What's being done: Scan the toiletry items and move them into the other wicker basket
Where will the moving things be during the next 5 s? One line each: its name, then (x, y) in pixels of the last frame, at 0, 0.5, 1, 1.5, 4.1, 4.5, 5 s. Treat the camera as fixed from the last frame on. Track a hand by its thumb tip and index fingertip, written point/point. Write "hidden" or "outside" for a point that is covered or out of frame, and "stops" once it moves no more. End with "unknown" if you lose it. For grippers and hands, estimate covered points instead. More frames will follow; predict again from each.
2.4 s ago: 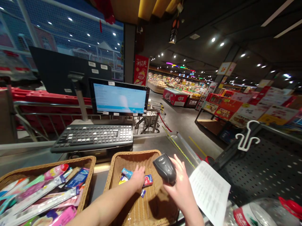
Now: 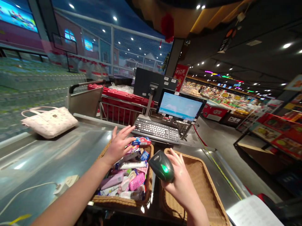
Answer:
black handheld barcode scanner: (161, 166) (156, 166) (145, 165) (161, 167) (220, 177) (220, 178) (222, 181)
red and blue toothbrush pack: (140, 141) (127, 145) (114, 148) (121, 146) (117, 150) stops
small light blue toiletry tube: hidden hidden hidden hidden (186, 189) (185, 196) (190, 199)
left hand: (132, 143)/(136, 141) (119, 148)/(121, 146) (113, 155)/(114, 155) (135, 154)/(137, 149) (182, 197)/(189, 185) (176, 197)/(181, 191) (182, 200)/(184, 195)
right hand: (168, 178)/(159, 161) (162, 179)/(153, 163) (150, 178)/(143, 164) (165, 180)/(159, 163) (222, 189)/(218, 173) (223, 191)/(219, 173) (226, 195)/(221, 177)

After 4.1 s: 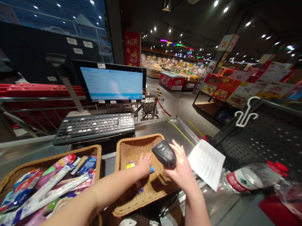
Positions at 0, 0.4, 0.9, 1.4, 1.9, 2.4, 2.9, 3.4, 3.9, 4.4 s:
black handheld barcode scanner: (164, 154) (164, 155) (166, 158) (165, 157) (141, 153) (56, 181) (25, 195) (29, 201) (49, 204) (72, 203)
small light blue toiletry tube: (150, 170) (150, 176) (152, 178) (154, 164) (111, 143) (36, 149) (3, 161) (11, 180) outside outside
left hand: (150, 177)/(155, 162) (143, 181)/(149, 172) (147, 183)/(149, 176) (149, 167)/(153, 158) (98, 148)/(101, 144) (9, 165)/(18, 153) outside outside outside/(24, 221) outside
right hand: (166, 166)/(163, 151) (167, 167)/(163, 150) (169, 170)/(165, 154) (165, 169)/(165, 152) (142, 165)/(141, 145) (67, 197)/(52, 179) (37, 211)/(17, 193) (35, 219)/(25, 198) (54, 221)/(44, 206) (79, 220)/(67, 203)

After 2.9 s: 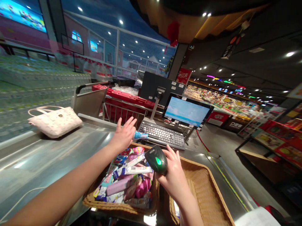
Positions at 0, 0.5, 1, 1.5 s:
black handheld barcode scanner: (157, 159) (156, 164) (159, 172) (167, 180)
small light blue toiletry tube: (140, 136) (136, 147) (133, 179) (143, 198)
left hand: (130, 138)/(135, 133) (128, 149)/(131, 144) (129, 182)/(134, 174) (142, 198)/(139, 188)
right hand: (160, 172)/(155, 156) (159, 176)/(154, 161) (162, 185)/(156, 172) (172, 195)/(165, 178)

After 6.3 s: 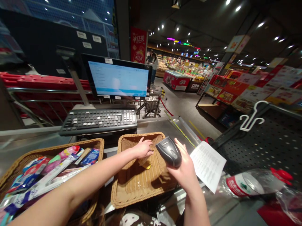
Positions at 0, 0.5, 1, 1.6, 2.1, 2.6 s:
black handheld barcode scanner: (169, 152) (158, 152) (139, 155) (73, 180) (59, 185) (50, 191)
long white and navy toothbrush pack: (143, 157) (120, 157) (71, 157) hidden outside outside
left hand: (150, 153)/(152, 152) (137, 159)/(140, 161) (100, 145)/(106, 139) outside/(16, 149) outside/(1, 150) outside/(5, 176)
right hand: (169, 162)/(167, 146) (159, 163)/(158, 146) (139, 168)/(138, 149) (83, 194)/(68, 175) (67, 200)/(52, 181) (57, 206)/(42, 189)

